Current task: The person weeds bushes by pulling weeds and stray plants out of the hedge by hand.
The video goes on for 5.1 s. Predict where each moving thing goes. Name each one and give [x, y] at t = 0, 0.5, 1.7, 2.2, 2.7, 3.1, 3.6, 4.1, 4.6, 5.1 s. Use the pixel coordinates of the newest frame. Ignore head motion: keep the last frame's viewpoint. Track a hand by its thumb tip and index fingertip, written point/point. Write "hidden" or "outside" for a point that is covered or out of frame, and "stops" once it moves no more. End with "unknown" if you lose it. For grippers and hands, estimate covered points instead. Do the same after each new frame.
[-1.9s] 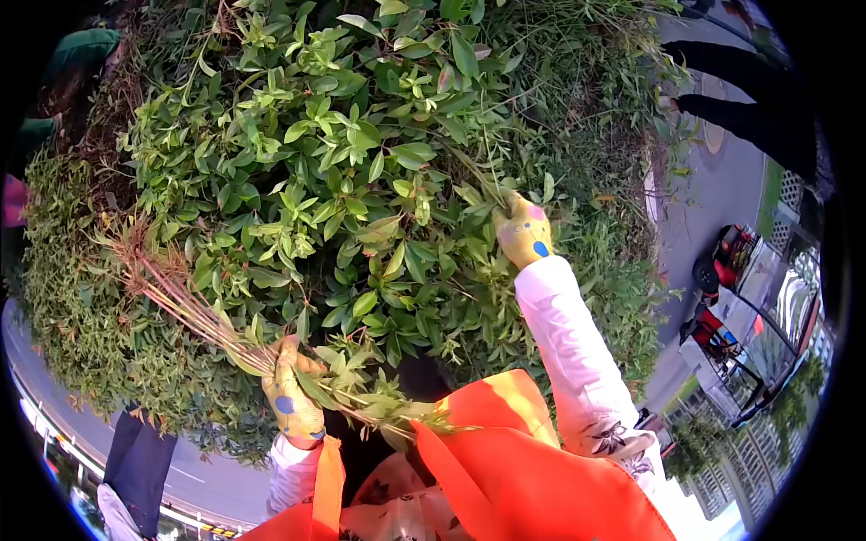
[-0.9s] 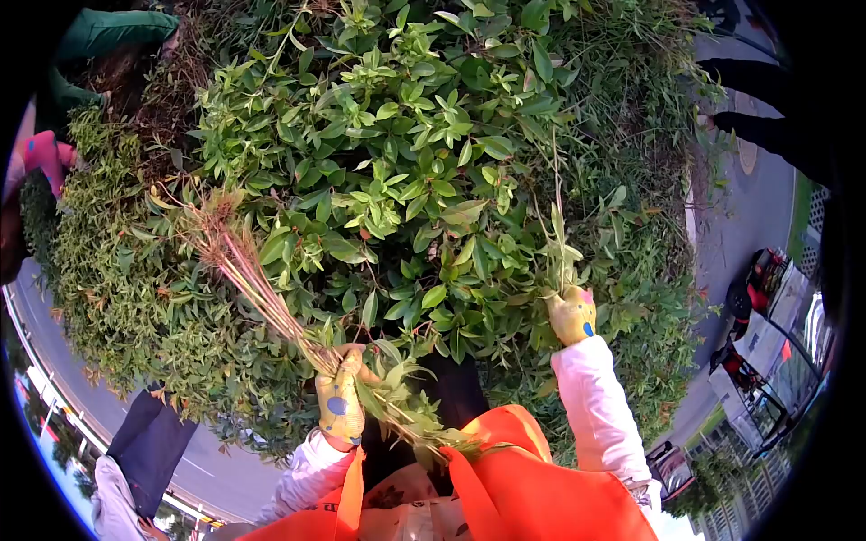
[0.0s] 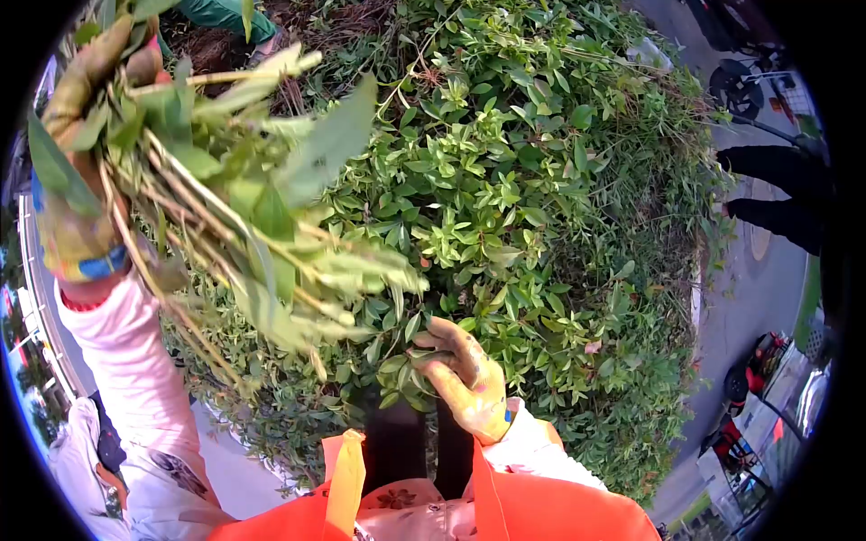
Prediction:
bunch of long-stemmed weeds: hidden hidden [337, 321] [426, 294] [487, 257] [484, 267] [467, 288] [370, 321] [372, 312] [402, 291]
left hand: [140, 63]/[161, 35] [444, 237]/[426, 237] [312, 371]/[325, 367] [437, 314]/[444, 315] [478, 251]/[477, 249] [490, 272]/[492, 273] [478, 313]/[483, 308] [341, 402]/[361, 411] [361, 383]/[367, 382] [394, 352]/[403, 366]
right hand: [434, 369]/[437, 325] [491, 199]/[494, 181] [505, 191]/[507, 187] [493, 259]/[510, 254] [494, 270]/[503, 268] [508, 266]/[514, 252] [483, 331]/[485, 327] [506, 196]/[509, 193] [512, 210]/[517, 209] [439, 341]/[446, 336]

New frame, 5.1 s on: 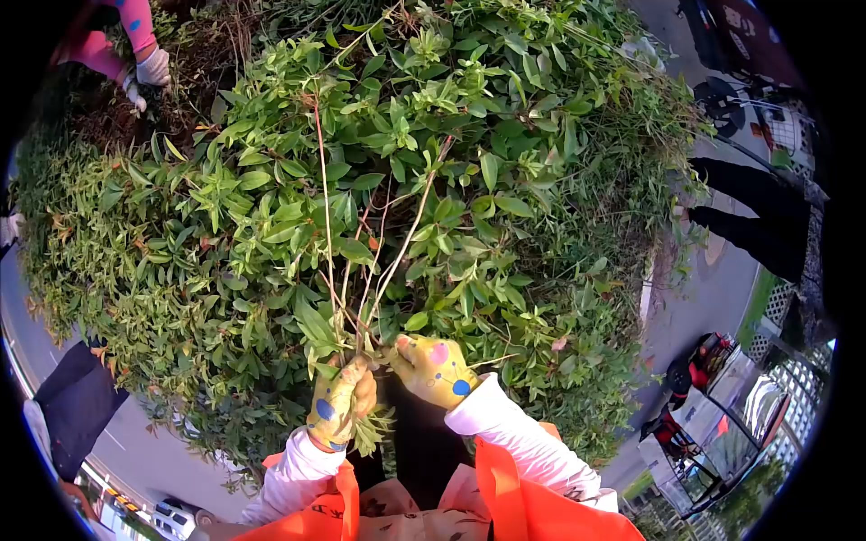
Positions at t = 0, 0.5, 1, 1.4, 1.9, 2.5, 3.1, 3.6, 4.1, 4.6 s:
bunch of long-stemmed weeds: [352, 284] [161, 369] [299, 280] [366, 258] [303, 273] [291, 298] [300, 328] [447, 359] hidden hidden
left hand: [343, 361]/[353, 377] [180, 456]/[199, 461] [316, 358]/[334, 367] [408, 331]/[418, 328] [323, 372]/[331, 368] [322, 389]/[327, 385] [292, 409]/[309, 404] [353, 469]/[345, 441] [188, 284]/[203, 272] [283, 247]/[278, 253]
right hand: [397, 346]/[404, 340] [494, 155]/[495, 151] [473, 207]/[472, 205] [498, 304]/[502, 308] [478, 106]/[488, 91] [418, 104]/[405, 112] [321, 424]/[310, 414] [351, 355]/[348, 330] outside [285, 287]/[290, 279]

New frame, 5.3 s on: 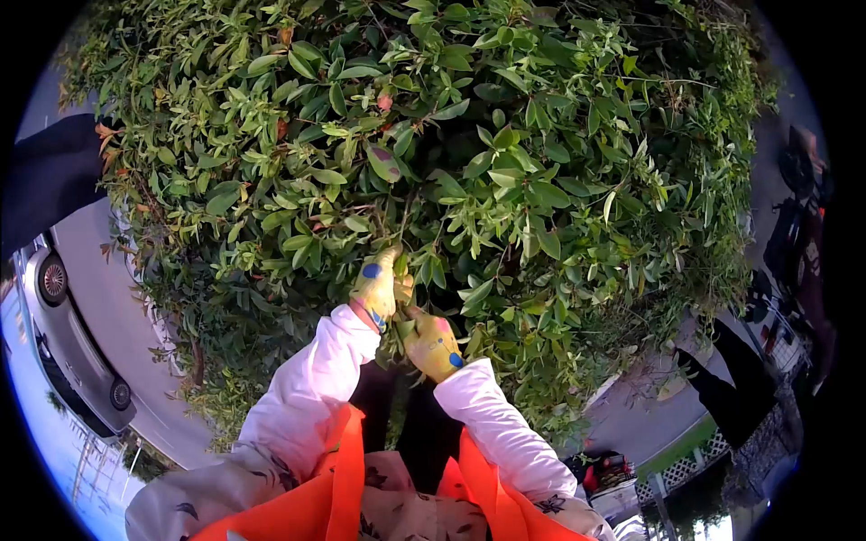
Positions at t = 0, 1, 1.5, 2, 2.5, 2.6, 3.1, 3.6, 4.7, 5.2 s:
leafy weeds with brown root clump: [403, 270] [444, 221] [440, 219] [441, 217] [428, 217] [428, 220] [437, 228] [428, 250] hidden hidden
left hand: [394, 240]/[402, 253] [460, 265]/[465, 271] [459, 222]/[461, 230] [465, 235]/[460, 234] [444, 226]/[443, 233] [444, 228]/[445, 232] [450, 233]/[455, 241] [449, 276]/[452, 272] [532, 347]/[546, 327] [541, 48]/[515, 28]
right hand: [406, 318]/[407, 305] [501, 233]/[511, 220] [499, 237]/[492, 235] [453, 270]/[465, 269] [494, 192]/[498, 192] [496, 186]/[500, 184] [467, 201]/[468, 194] [487, 216]/[473, 216] unknown

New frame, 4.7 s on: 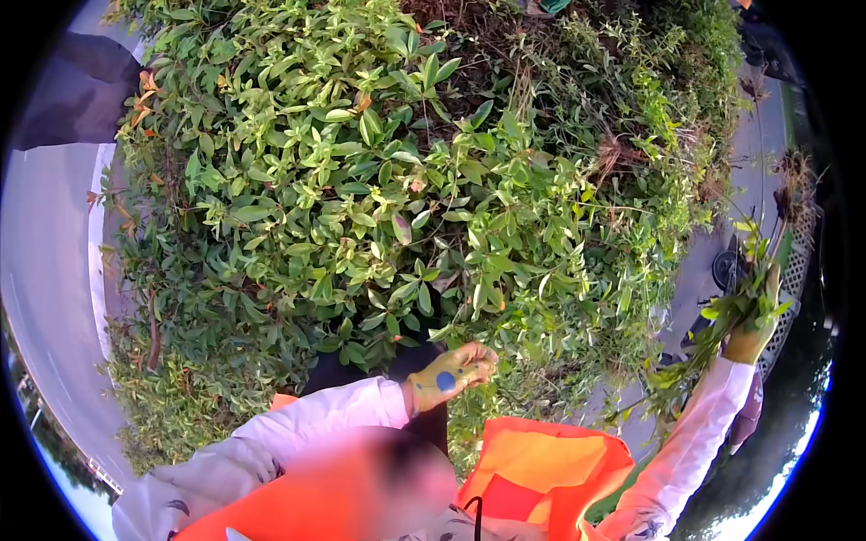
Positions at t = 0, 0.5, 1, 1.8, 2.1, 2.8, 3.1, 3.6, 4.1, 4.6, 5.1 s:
small leafy weed sprig: hidden hidden [511, 219] [736, 168] hidden hidden hidden hidden hidden hidden hidden
thin leafy weed stalk: hidden hidden hidden hidden hidden hidden hidden hidden [552, 231] [618, 101] hidden
left hand: [490, 369]/[496, 360] [532, 183]/[520, 162] [481, 304]/[472, 297] [488, 298]/[479, 294] [486, 290]/[477, 288] [483, 290]/[475, 289] [488, 291]/[481, 289] [491, 214]/[486, 217] [574, 183]/[563, 183] [519, 222]/[510, 216] [391, 203]/[375, 197]
right hand: [761, 284]/[762, 267] [523, 195]/[530, 195] [520, 230]/[509, 233] [727, 185]/[726, 179] [547, 275]/[553, 274] [536, 282]/[535, 288] [691, 260]/[684, 275] [562, 250]/[568, 253] [533, 274]/[525, 274] [646, 128]/[642, 115] [595, 152]/[588, 155]

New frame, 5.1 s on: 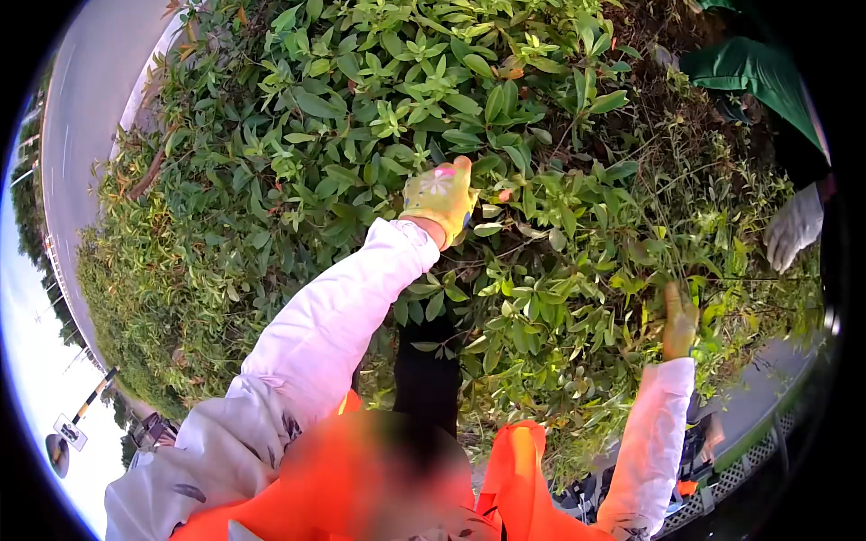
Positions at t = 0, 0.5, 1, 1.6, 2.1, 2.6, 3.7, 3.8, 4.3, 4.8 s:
small leafy weed sprig: hidden hidden hidden hidden hidden hidden [697, 441] [702, 343] hidden hidden
left hand: [472, 192]/[460, 174] [403, 250]/[401, 243] [397, 252]/[401, 254] [406, 250]/[413, 257] [356, 258]/[365, 266] [401, 225]/[408, 225] [510, 476]/[527, 448] [517, 513]/[536, 483] [431, 451]/[449, 440] [368, 286]/[373, 294]
right hand: [685, 286]/[674, 280] [493, 261]/[490, 255] [443, 235]/[447, 229] [425, 252]/[432, 249] [447, 230]/[454, 214] [454, 247]/[453, 244] [704, 385]/[704, 373] [673, 347]/[666, 326] [464, 235]/[454, 233] [453, 238]/[443, 233]

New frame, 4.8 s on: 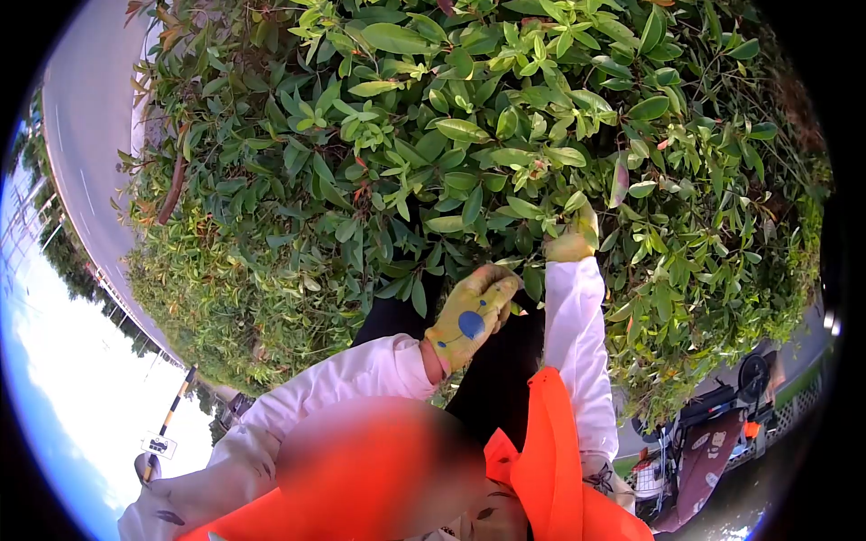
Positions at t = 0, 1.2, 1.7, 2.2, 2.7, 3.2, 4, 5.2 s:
left hand: [518, 279]/[522, 285] [584, 242]/[569, 212] [566, 153]/[536, 152] [517, 177]/[500, 179] [527, 250]/[528, 244] [504, 222]/[517, 190] [482, 198]/[481, 198] [390, 184]/[387, 180]

